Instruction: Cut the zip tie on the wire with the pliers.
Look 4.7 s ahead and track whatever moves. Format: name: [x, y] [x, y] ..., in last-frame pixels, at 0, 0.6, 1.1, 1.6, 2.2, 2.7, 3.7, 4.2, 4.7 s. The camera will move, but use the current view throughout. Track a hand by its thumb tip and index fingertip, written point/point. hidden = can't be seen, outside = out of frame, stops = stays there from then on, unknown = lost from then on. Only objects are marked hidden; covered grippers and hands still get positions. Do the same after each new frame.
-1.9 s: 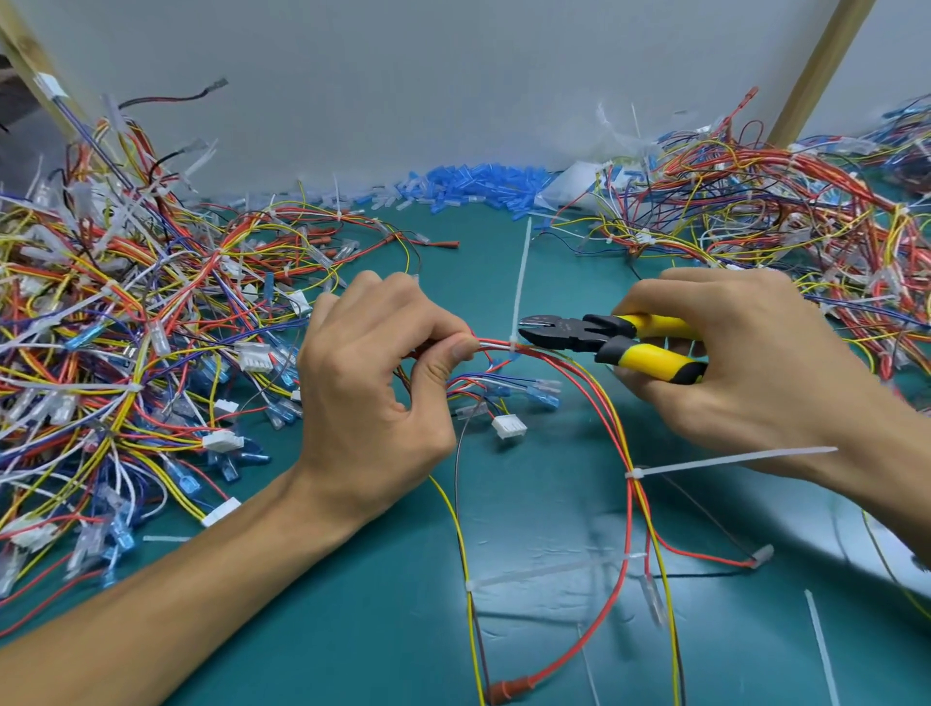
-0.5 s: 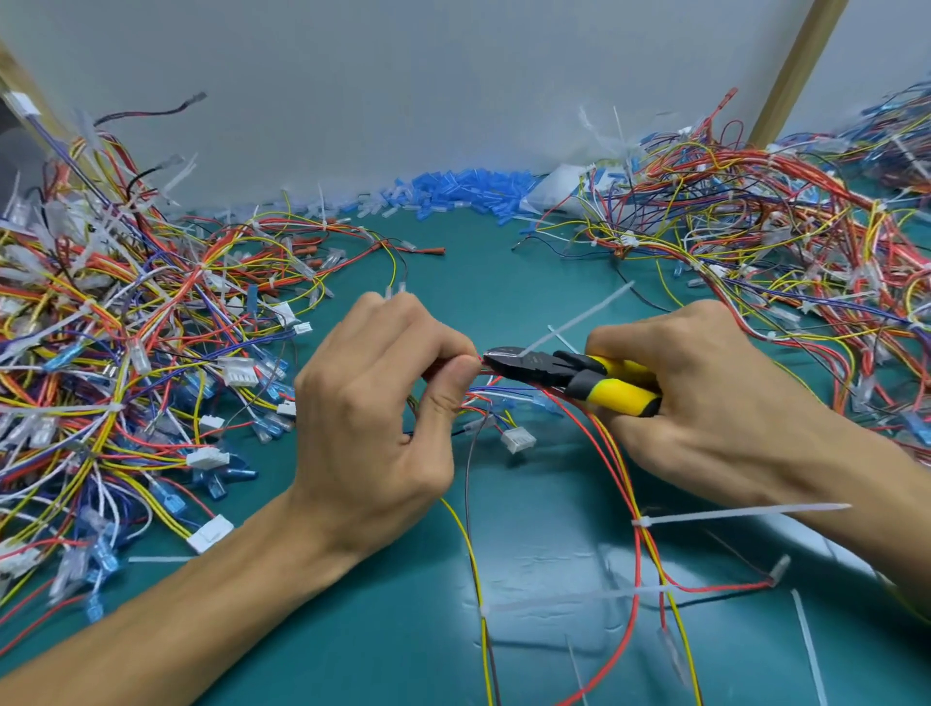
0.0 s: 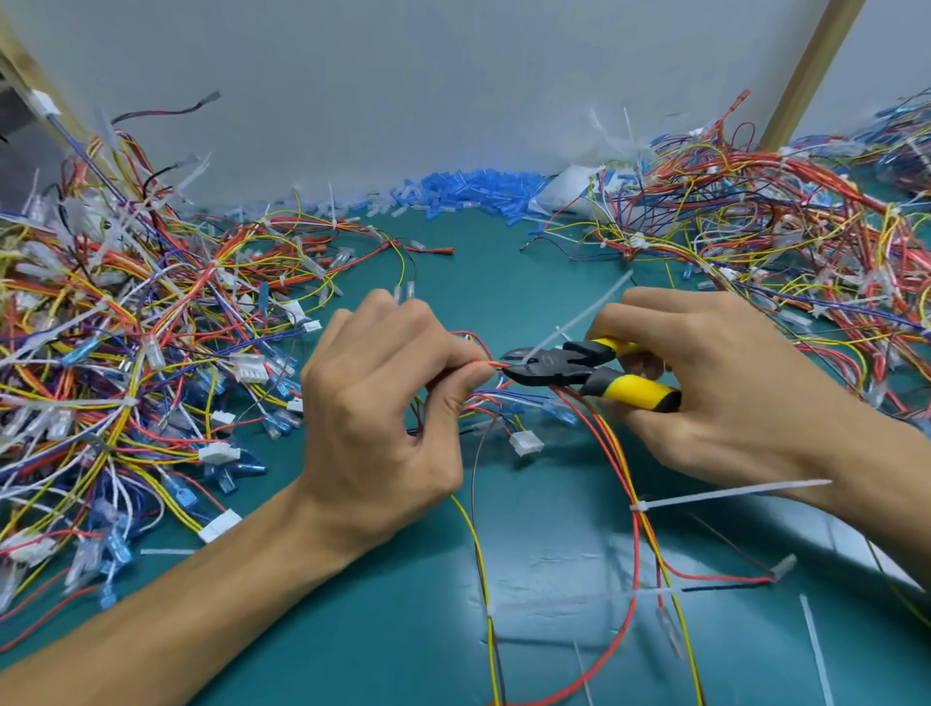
yellow and black cutting pliers: [589, 373] [573, 381] [572, 389] [592, 358] [605, 384] [608, 390] [600, 383] [619, 362] [608, 358]
multicolored wire harness with zip ties: [495, 365] [484, 363] [483, 363] [506, 355] [513, 380] [511, 386] [503, 373] [504, 357] [501, 359]
left hand: [471, 340]/[458, 373] [456, 339]/[456, 371] [454, 340]/[453, 374] [487, 348]/[492, 375] [494, 368]/[485, 387] [496, 371]/[489, 393] [487, 359]/[487, 384] [476, 351]/[481, 377] [477, 353]/[479, 380]
right hand: [615, 397]/[607, 372] [597, 400]/[621, 389] [573, 412]/[629, 415] [598, 380]/[648, 381] [606, 394]/[603, 386] [624, 410]/[685, 408] [625, 401]/[669, 403] [638, 375]/[654, 368] [609, 374]/[637, 370]

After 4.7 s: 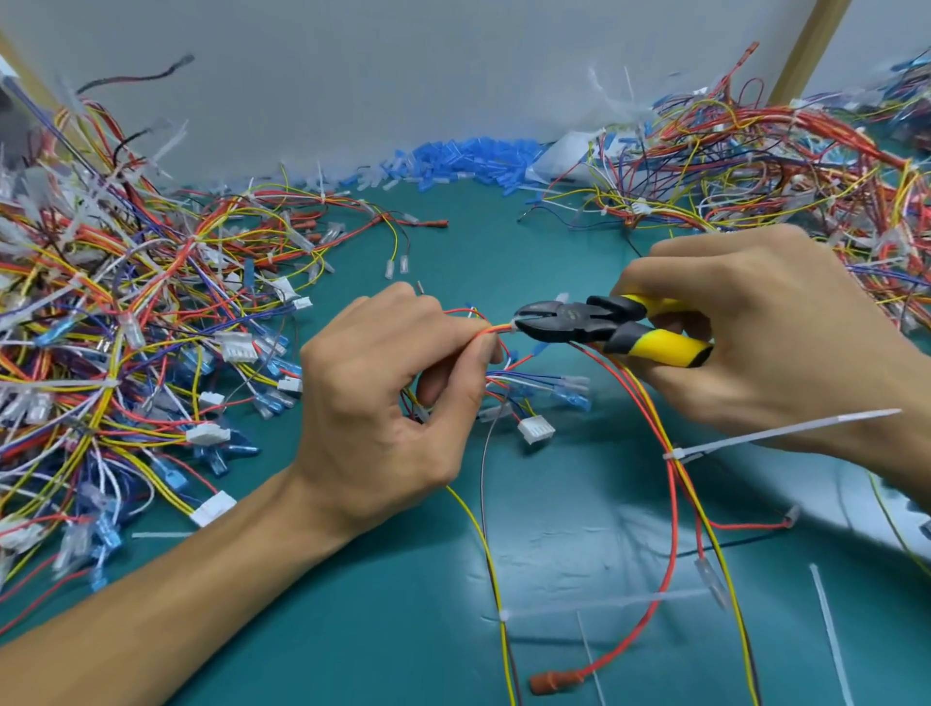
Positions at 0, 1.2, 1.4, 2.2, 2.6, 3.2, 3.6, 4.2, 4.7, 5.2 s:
yellow and black cutting pliers: [611, 326] [615, 330] [620, 337] [673, 246] [658, 250] [667, 241] [654, 275] [626, 338] [640, 364] [622, 373]
multicolored wire harness with zip ties: [498, 329] [498, 330] [502, 338] [445, 297] [456, 272] [470, 270] [518, 337] [520, 356] [508, 344] [523, 347]
left hand: [472, 323]/[475, 352] [473, 323]/[479, 354] [478, 331]/[481, 359] [372, 256]/[407, 275] [381, 247]/[411, 241] [388, 281]/[397, 181] [518, 330]/[532, 283] [525, 348]/[533, 361] [510, 348]/[527, 354] [507, 337]/[508, 358]
right hand: [612, 342]/[641, 338] [623, 345]/[651, 343] [640, 348]/[687, 346] [627, 301]/[628, 332] [585, 324]/[615, 337] [586, 348]/[605, 338] [588, 348]/[598, 362] [642, 344]/[622, 343] [664, 352]/[600, 339] [669, 365]/[610, 346]

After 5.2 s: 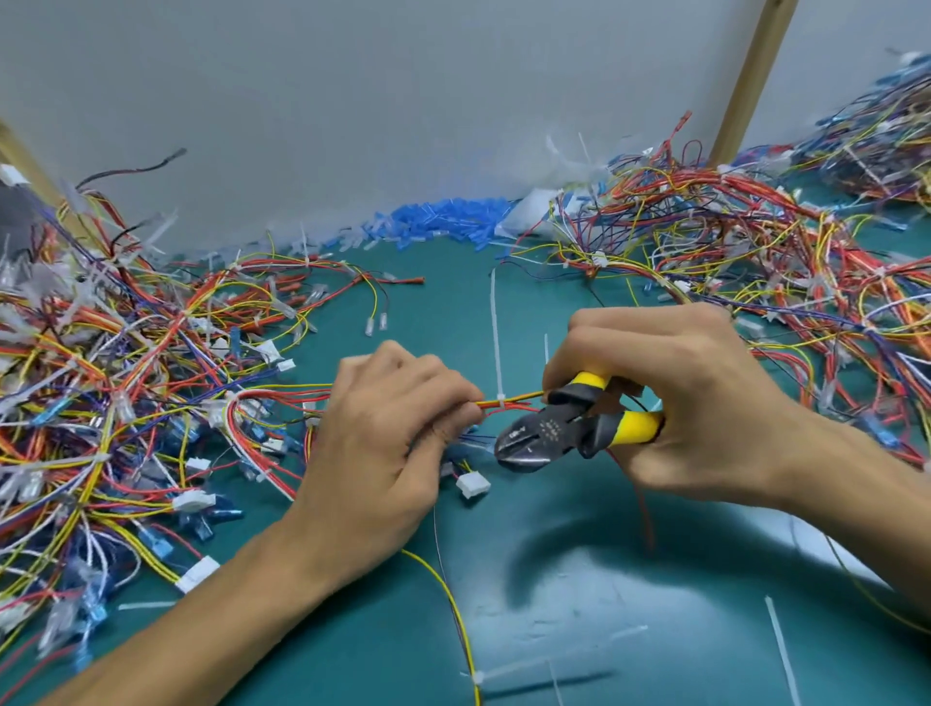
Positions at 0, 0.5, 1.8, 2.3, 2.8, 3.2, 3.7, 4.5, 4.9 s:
yellow and black cutting pliers: [577, 424] [564, 386] [568, 390] [571, 384] [557, 405] [553, 413] [569, 402] [560, 384] [552, 396]
multicolored wire harness with zip ties: [487, 403] [460, 391] [459, 394] [464, 397] [459, 407] stops
left hand: [472, 395]/[476, 412] [422, 371]/[438, 382] [420, 373]/[438, 391] [420, 370]/[438, 390] [440, 370]/[438, 393] [436, 374]/[427, 400] [437, 375]/[429, 396] [458, 401]/[469, 446] [450, 404]/[450, 436]
right hand: [620, 414]/[565, 400] [553, 403]/[582, 395] [561, 412]/[617, 405] [564, 407]/[624, 398] [566, 427]/[599, 417] [557, 433]/[608, 429] [567, 429]/[600, 414] [592, 358]/[597, 354] [569, 407]/[581, 391]

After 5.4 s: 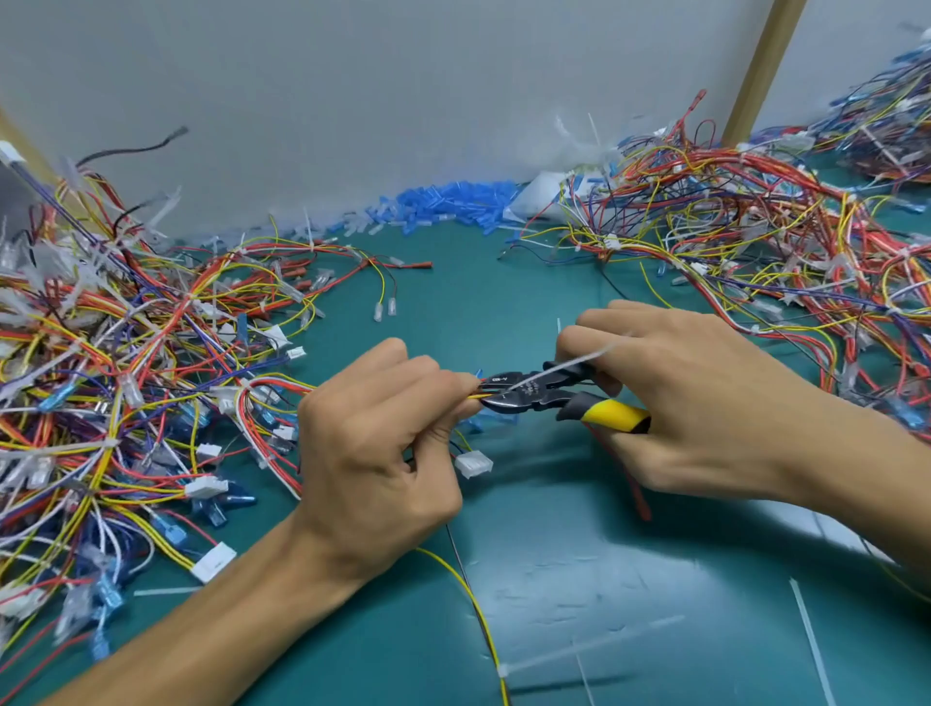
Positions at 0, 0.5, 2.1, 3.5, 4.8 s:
yellow and black cutting pliers: [567, 395] [564, 410] [570, 405] [579, 394] [589, 386]
left hand: [451, 374]/[461, 394] [444, 368]/[458, 391] [448, 374]/[458, 399] [449, 389]/[482, 414] [438, 363]/[452, 398]
right hand: [575, 411]/[588, 391] [568, 428]/[575, 418] [593, 427]/[591, 422] [647, 419]/[633, 403] [637, 408]/[636, 392]

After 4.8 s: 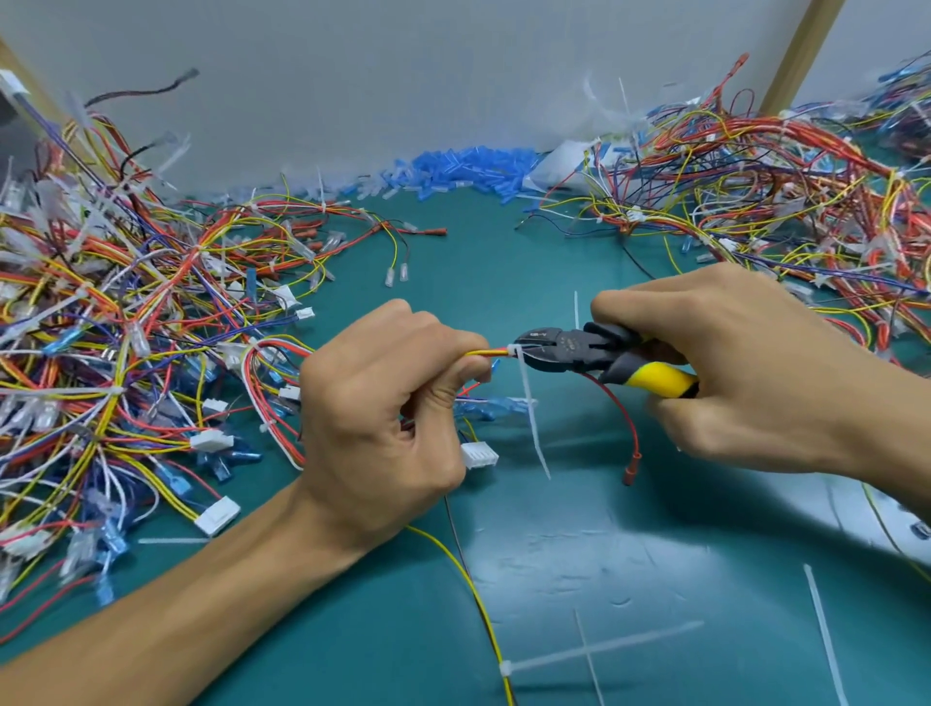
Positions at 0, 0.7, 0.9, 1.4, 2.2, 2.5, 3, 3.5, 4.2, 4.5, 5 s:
yellow and black cutting pliers: [608, 355] [605, 359] [605, 361] [599, 369] [600, 363] [596, 363] [632, 310] [751, 197] [766, 200] [734, 215] [680, 235]
multicolored wire harness with zip ties: [489, 354] [487, 354] [486, 357] [484, 353] [490, 355] [488, 355] [494, 335] [477, 290] [471, 295] [470, 286] [467, 308]
left hand: [451, 324]/[463, 362] [453, 332]/[468, 367] [459, 332]/[470, 368] [457, 324]/[465, 364] [459, 334]/[468, 372] [458, 333]/[465, 371] [475, 326]/[481, 348] [454, 367]/[470, 366] [439, 367]/[463, 368] [435, 347]/[469, 313] [484, 384]/[508, 359]
right hand: [658, 379]/[657, 364] [639, 378]/[652, 370] [628, 377]/[650, 376] [672, 404]/[654, 389] [644, 382]/[646, 377] [664, 402]/[645, 390] [607, 371]/[582, 363] [667, 246]/[684, 251] [683, 231]/[711, 229] [661, 253]/[714, 223] [625, 288]/[664, 226]

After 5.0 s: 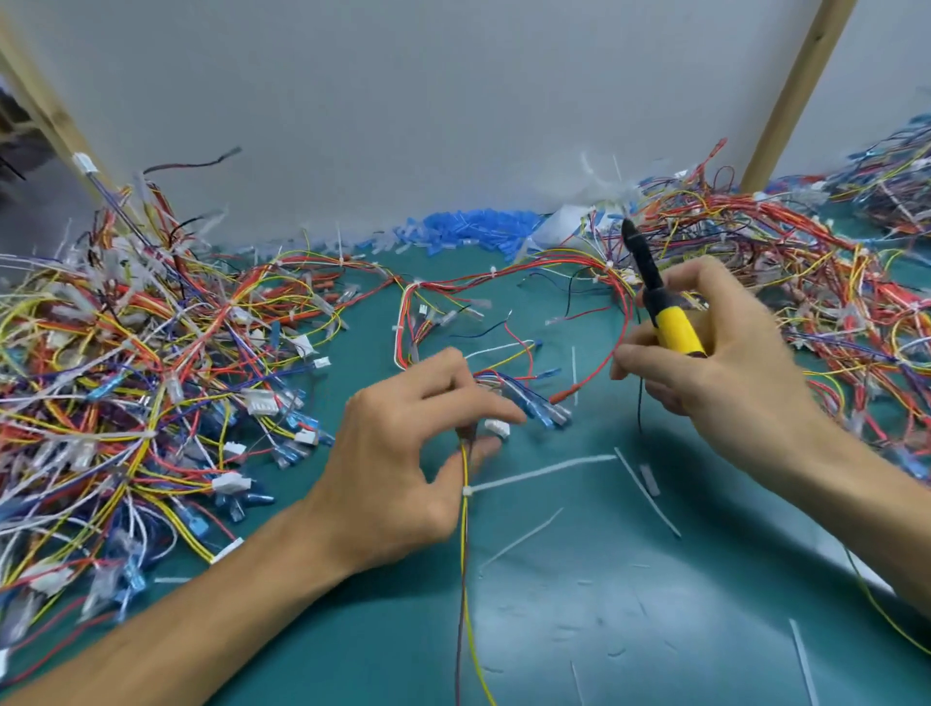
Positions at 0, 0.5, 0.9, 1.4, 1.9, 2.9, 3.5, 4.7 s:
yellow and black cutting pliers: [663, 306] [659, 311] [652, 312] [656, 310] [591, 396] [590, 406] [592, 411] [579, 425]
left hand: [487, 434]/[509, 411] [502, 436]/[518, 424] [462, 369]/[466, 407] [468, 375]/[481, 420] [471, 383]/[486, 410] [472, 384]/[488, 408] [473, 383]/[484, 410] [479, 398]/[504, 424]
right hand: [616, 350]/[649, 297] [618, 355]/[636, 317] [613, 362]/[630, 329] [616, 359]/[636, 334] [583, 427]/[566, 401] [601, 415]/[580, 419] [603, 421]/[565, 416] [594, 437]/[597, 446]

